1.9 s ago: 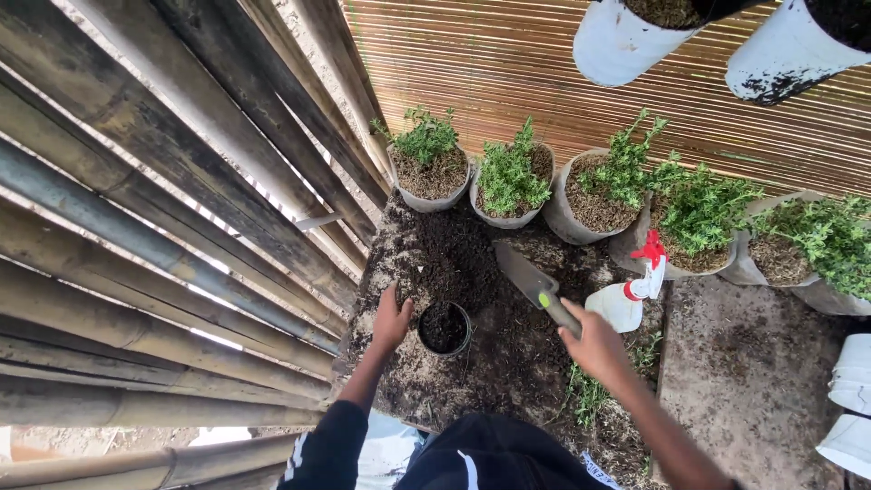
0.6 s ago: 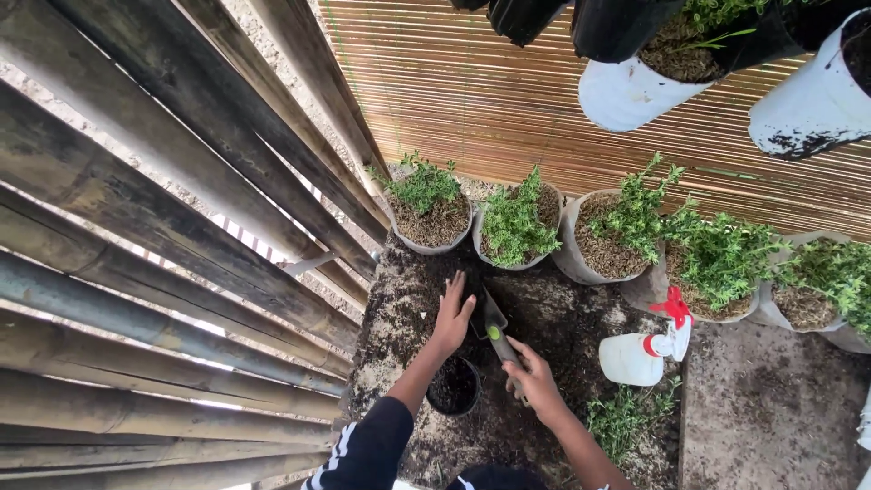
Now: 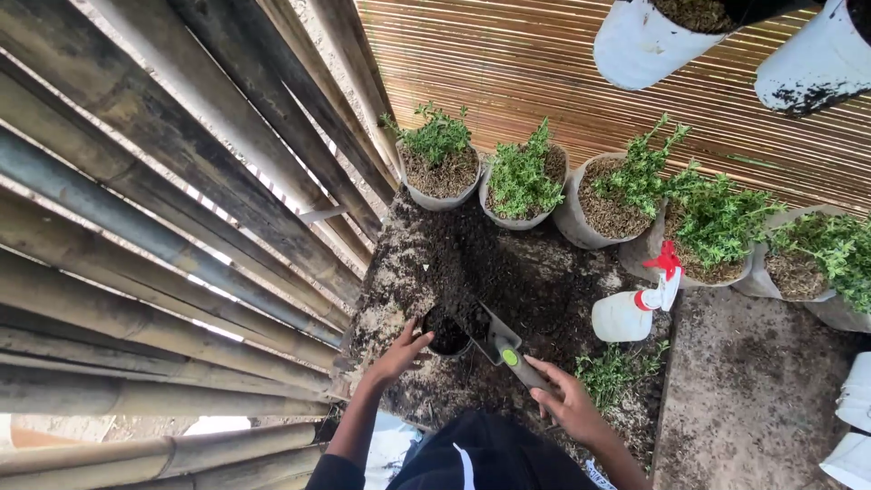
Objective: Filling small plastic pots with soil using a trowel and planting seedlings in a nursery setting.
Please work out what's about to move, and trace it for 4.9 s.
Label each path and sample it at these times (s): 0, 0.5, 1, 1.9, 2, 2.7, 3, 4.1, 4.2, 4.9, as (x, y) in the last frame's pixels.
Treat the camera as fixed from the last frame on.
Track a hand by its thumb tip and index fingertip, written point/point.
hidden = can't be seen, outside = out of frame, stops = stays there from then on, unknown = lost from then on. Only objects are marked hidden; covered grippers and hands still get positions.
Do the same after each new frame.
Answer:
garden trowel with green-marked handle: (508, 354) (504, 358) (522, 346) (512, 355) (524, 345) (511, 290) (509, 287) (477, 287) (476, 283) (509, 341)
left hand: (431, 333)/(412, 316) (423, 351)/(427, 328) (458, 353)/(455, 314) (416, 334)/(429, 308) (413, 327)/(429, 304) (395, 352)/(405, 320) (394, 331)/(407, 306) (460, 258)/(438, 228) (464, 261)/(451, 226) (392, 303)/(395, 298)
right hand: (532, 392)/(527, 357) (534, 396)/(523, 359) (545, 392)/(544, 352) (560, 392)/(535, 360) (563, 388)/(552, 345) (539, 328)/(525, 300) (532, 322)/(522, 294) (480, 317)/(490, 295) (481, 312)/(488, 294) (532, 384)/(531, 348)

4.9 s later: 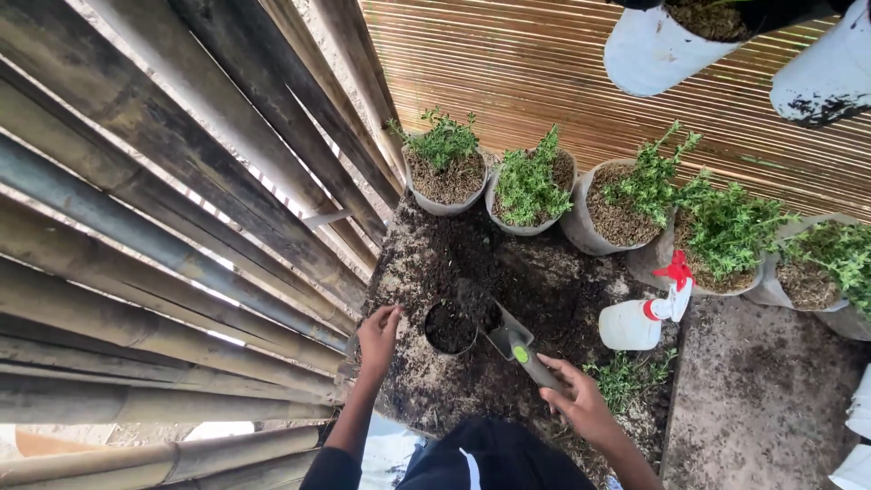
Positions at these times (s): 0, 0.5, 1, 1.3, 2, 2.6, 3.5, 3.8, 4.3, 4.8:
garden trowel with green-marked handle: (517, 350) (514, 343) (523, 359) (511, 347) (523, 332) (505, 339) (534, 343) (527, 354) (513, 351) (507, 360)
left hand: (399, 310)/(402, 305) (412, 376)/(406, 351) (402, 340)/(421, 322) (402, 329)/(413, 310) (420, 348)/(418, 323) (432, 350)/(425, 321) (437, 320)/(439, 302) (434, 328)/(432, 308) (423, 365)/(420, 346) (424, 371)/(419, 353)
right hand: (541, 395)/(540, 358) (542, 397)/(533, 357) (562, 405)/(549, 366) (554, 376)/(538, 351) (568, 354)/(550, 333) (544, 366)/(531, 342) (561, 389)/(561, 360) (555, 395)/(552, 368) (540, 390)/(538, 363) (538, 399)/(536, 370)

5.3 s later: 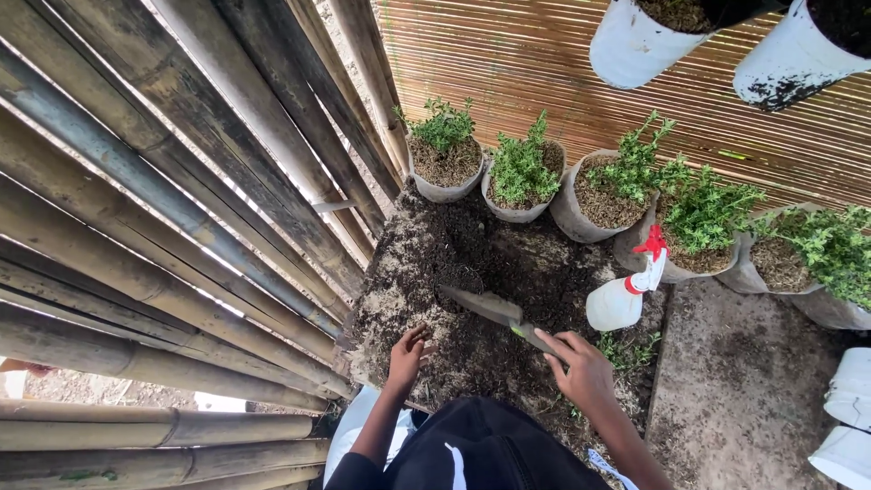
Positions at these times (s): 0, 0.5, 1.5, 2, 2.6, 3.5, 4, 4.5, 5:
small green seedling: hidden hidden hidden hidden hidden (541, 311) (464, 263) (447, 270) (432, 275)
left hand: (422, 342)/(425, 324) (420, 345)/(425, 328) (420, 373)/(424, 355) (422, 378)/(427, 362) (425, 371)/(432, 355) (423, 342)/(431, 327) (423, 343)/(432, 329) (417, 349)/(426, 333) (418, 350)/(425, 334)
right hand: (549, 356)/(540, 330) (537, 350)/(538, 325) (585, 384)/(588, 403) (593, 382)/(601, 386) (607, 403)/(609, 403) (557, 336)/(553, 334) (452, 281)/(465, 287) (452, 286)/(455, 283) (450, 289)/(452, 287)

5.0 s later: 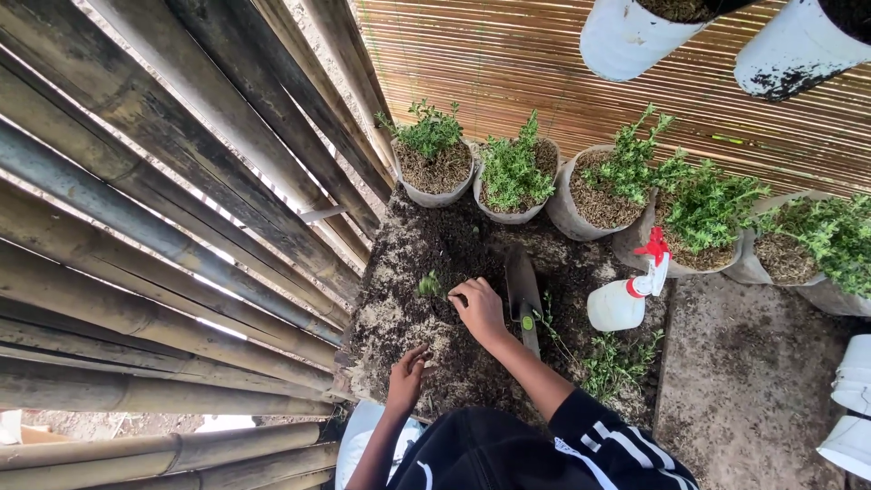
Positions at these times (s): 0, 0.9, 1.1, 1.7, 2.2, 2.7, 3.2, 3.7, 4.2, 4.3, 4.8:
small green seedling: (431, 286) (433, 287) (427, 289) (429, 291) (439, 295) (449, 294) stops
left hand: (422, 361)/(428, 344) (420, 362)/(426, 346) (422, 362)/(429, 346) (422, 364)/(430, 349) (423, 363)/(430, 348) (441, 337)/(442, 312) (467, 324)/(452, 300) (464, 324)/(455, 293) (459, 322)/(455, 291) (459, 323)/(455, 292) (466, 337)/(456, 309)
right hand: (451, 297)/(452, 295) (450, 293)/(453, 289) (450, 297)/(452, 293) (446, 299)/(448, 292) (455, 298)/(455, 295) (476, 308)/(473, 282) (463, 317)/(457, 284) (468, 319)/(462, 291) (465, 307)/(454, 279) (465, 307)/(454, 278) (466, 329)/(459, 299)

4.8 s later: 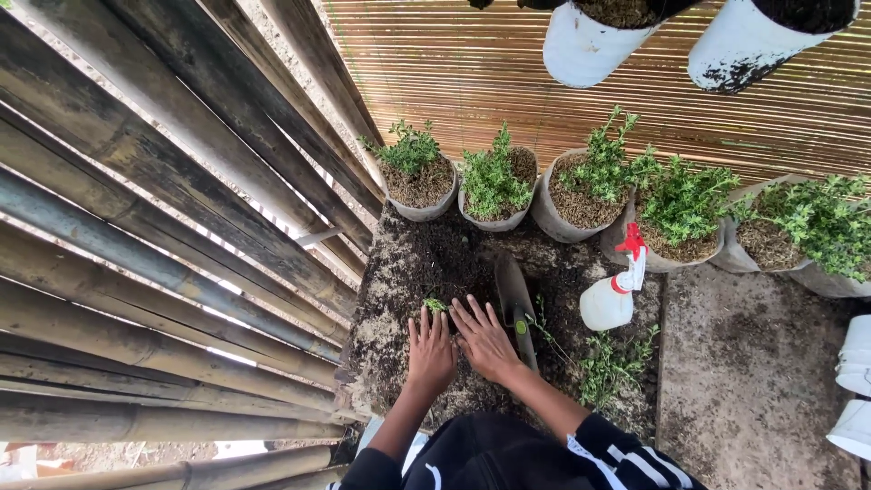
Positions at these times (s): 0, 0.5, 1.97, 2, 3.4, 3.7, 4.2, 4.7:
white spray bottle with red nozzle: (612, 298) (612, 298) (540, 393) (540, 393) (545, 397) (540, 399) (543, 395) (554, 396)
left hand: (457, 346)/(446, 319) (429, 360)/(430, 342) (401, 380)/(397, 359) (402, 380)/(397, 359) (410, 376)/(404, 357) (410, 376)/(405, 357) (412, 374)/(407, 356) (398, 353)/(377, 333)
right hand: (456, 339)/(447, 310) (619, 301)/(697, 279) (492, 356)/(505, 367) (493, 356)/(509, 371) (500, 358)/(509, 370) (493, 364)/(499, 369) (497, 355)/(509, 367) (513, 351)/(514, 345)

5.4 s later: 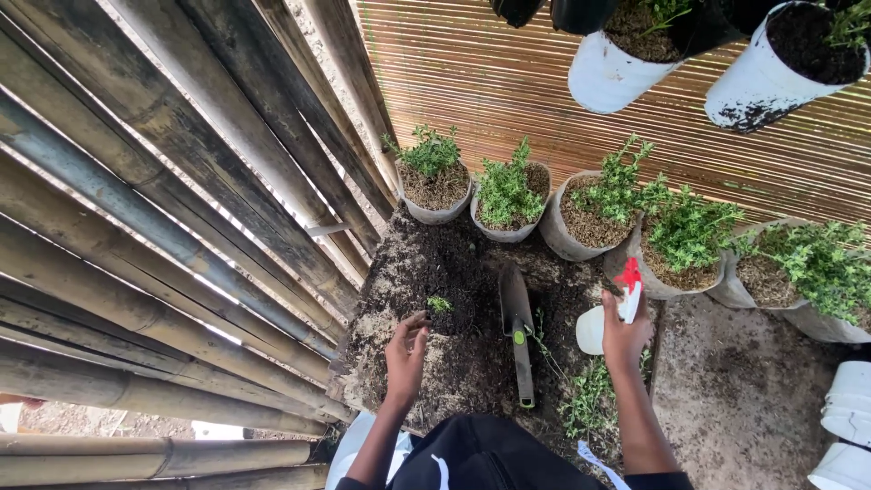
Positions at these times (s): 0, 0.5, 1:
left hand: (424, 331)/(425, 313) (445, 341)/(448, 326) (454, 341)/(457, 328)
right hand: (601, 292)/(631, 287) (636, 313)/(692, 304) (452, 278)/(435, 253)

